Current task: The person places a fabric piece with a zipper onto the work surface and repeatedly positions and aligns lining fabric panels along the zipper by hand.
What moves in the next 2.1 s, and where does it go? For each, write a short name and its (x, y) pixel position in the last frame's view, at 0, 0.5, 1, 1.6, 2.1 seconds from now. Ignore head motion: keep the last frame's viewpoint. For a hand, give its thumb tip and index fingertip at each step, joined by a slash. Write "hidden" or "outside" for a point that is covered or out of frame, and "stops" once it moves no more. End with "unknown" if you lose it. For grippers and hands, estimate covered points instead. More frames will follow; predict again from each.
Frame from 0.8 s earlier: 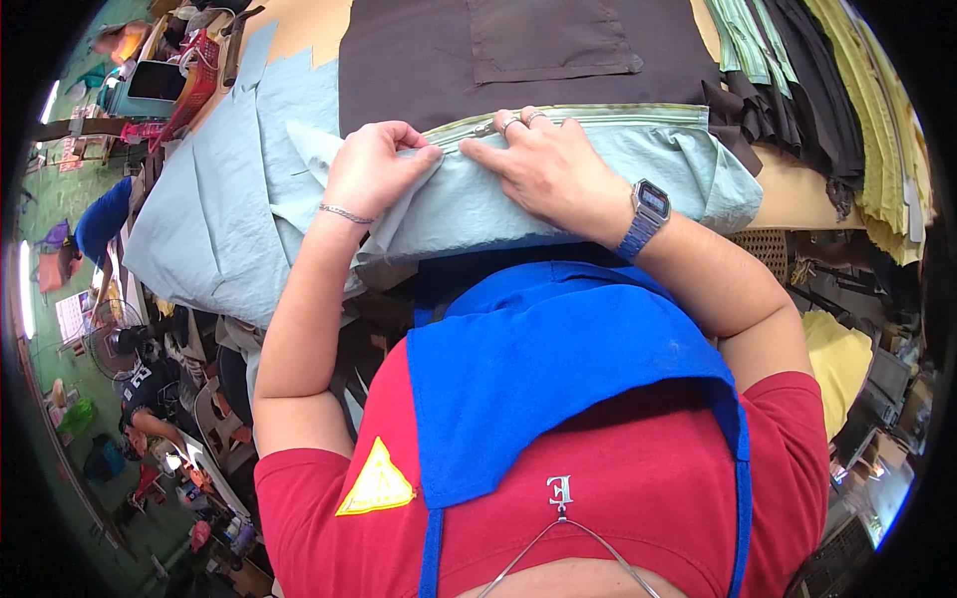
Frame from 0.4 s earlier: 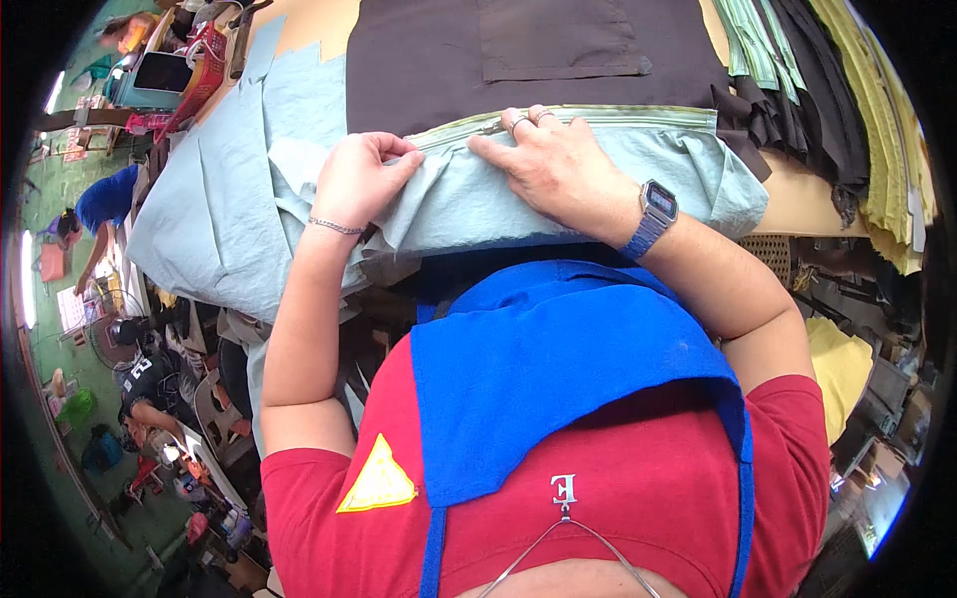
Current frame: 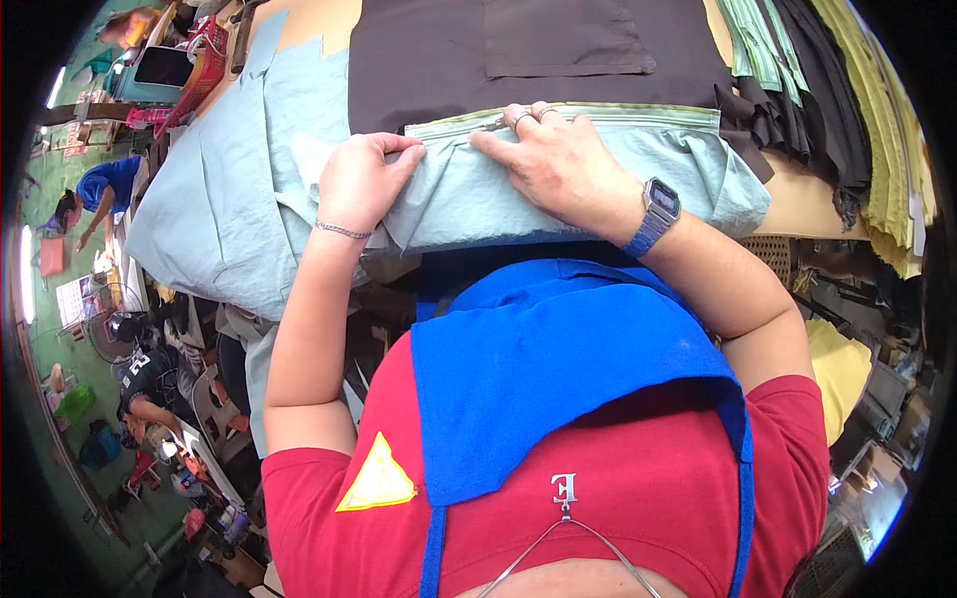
left hand: (418, 152)/(409, 146) (419, 149)/(412, 145) (407, 151)/(396, 149) stops
right hand: (513, 162)/(485, 138) (514, 160)/(475, 132) (512, 164)/(468, 134) (502, 162)/(480, 142) (685, 156)/(679, 126)

